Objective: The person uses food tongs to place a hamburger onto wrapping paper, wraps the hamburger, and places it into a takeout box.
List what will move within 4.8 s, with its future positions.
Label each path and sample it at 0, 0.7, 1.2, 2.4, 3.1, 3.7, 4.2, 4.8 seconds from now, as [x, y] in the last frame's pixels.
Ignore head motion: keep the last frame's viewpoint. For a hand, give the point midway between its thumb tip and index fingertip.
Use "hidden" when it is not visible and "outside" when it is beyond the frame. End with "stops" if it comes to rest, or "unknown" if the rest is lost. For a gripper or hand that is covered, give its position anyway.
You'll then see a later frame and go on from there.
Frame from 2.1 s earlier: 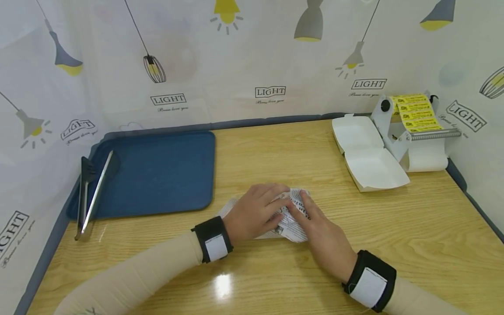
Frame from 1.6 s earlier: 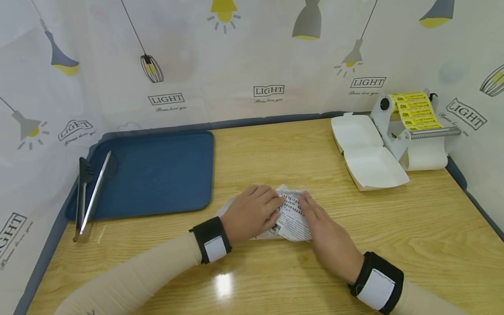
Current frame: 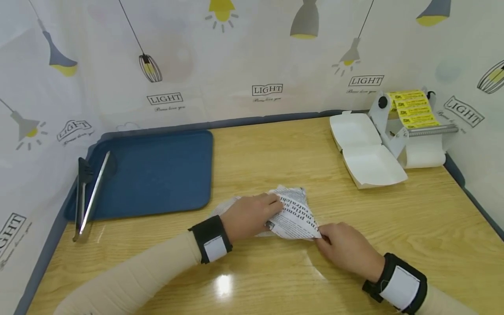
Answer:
hamburger wrapped in newsprint paper: [290, 214] [290, 214] [290, 215] [291, 214] [291, 214] [286, 214] [284, 215] [273, 216]
left hand: [276, 217] [283, 215] [281, 215] [281, 214] [280, 214] [279, 217] [279, 217] [231, 195]
right hand: [313, 239] [306, 185] [301, 189] [301, 187] [293, 184] [290, 208] [285, 210] [286, 210]

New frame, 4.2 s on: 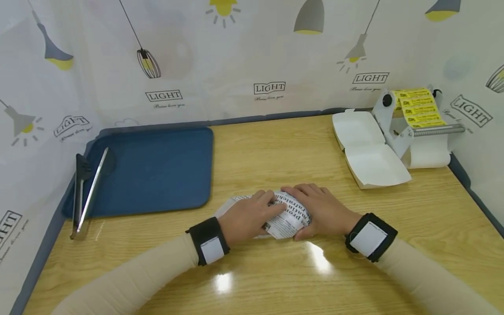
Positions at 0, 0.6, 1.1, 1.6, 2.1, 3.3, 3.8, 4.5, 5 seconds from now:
hamburger wrapped in newsprint paper: [284, 215] [273, 216] [273, 216] [273, 216] [272, 215] [285, 212] [288, 212] [292, 212] [292, 212]
left hand: [280, 218] [231, 195] [225, 214] [226, 215] [229, 214] [276, 200] [284, 213] [285, 215] [290, 215]
right hand: [286, 210] [287, 210] [287, 210] [287, 210] [287, 209] [289, 210] [291, 211] [304, 203] [306, 202]

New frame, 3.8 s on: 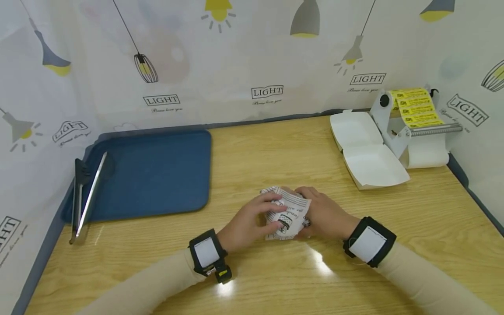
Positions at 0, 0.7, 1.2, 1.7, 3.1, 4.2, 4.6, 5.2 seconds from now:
left hand: [283, 214] [283, 216] [289, 217] [290, 208] [290, 210] [286, 209] stops
right hand: [290, 212] [303, 204] [305, 203] [305, 203] [298, 187] [295, 203] [293, 205] [376, 151]

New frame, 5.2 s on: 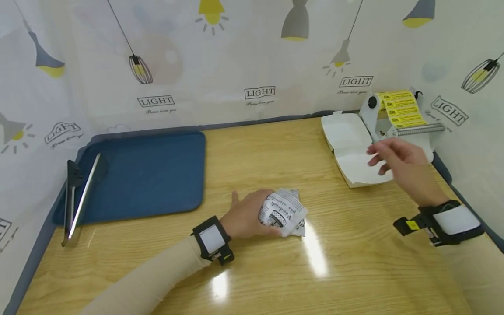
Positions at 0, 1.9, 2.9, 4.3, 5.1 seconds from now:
yellow sticker label: hidden hidden [451, 112] [294, 199] [298, 203]

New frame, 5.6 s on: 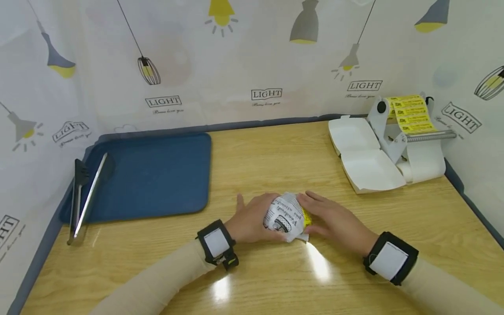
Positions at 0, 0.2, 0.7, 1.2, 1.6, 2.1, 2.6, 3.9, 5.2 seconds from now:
hamburger wrapped in newsprint paper: [285, 217] [284, 217] [284, 217] [286, 216] [288, 215] [287, 215] hidden [276, 220] [272, 217]
white and green clamshell takeout box: [363, 155] [363, 155] [363, 155] [363, 155] [362, 155] [356, 158] [338, 175] [325, 192] [321, 189]
yellow sticker label: [306, 218] [306, 215] [306, 213] [305, 214] [307, 213] [306, 213] hidden [293, 218] hidden
right hand: [299, 211] [297, 209] [296, 208] [320, 183] [357, 172] [348, 183] [331, 210] [301, 215] [280, 208]

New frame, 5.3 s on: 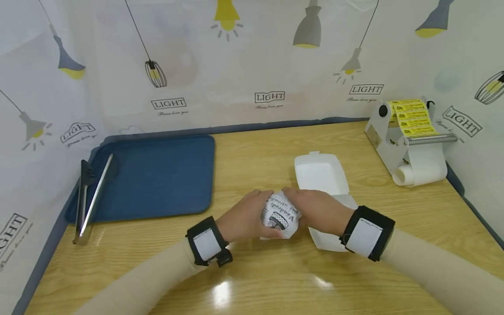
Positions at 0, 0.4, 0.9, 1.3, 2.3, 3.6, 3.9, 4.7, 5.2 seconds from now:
hamburger wrapped in newsprint paper: [280, 214] [322, 207] [332, 221] [321, 226] [285, 225] [281, 217] [281, 217] [284, 238] hidden
white and green clamshell takeout box: [325, 192] [325, 192] [325, 192] [320, 193] [288, 193] [280, 189] [282, 189] [290, 212] [290, 216]
left hand: [281, 212] [315, 207] [321, 219] [311, 218] [276, 222] [246, 150] [247, 156] [271, 221] [271, 222]
right hand: [289, 205] [325, 201] [336, 214] [322, 220] [292, 216] [300, 154] [301, 161] [301, 212] [301, 224]

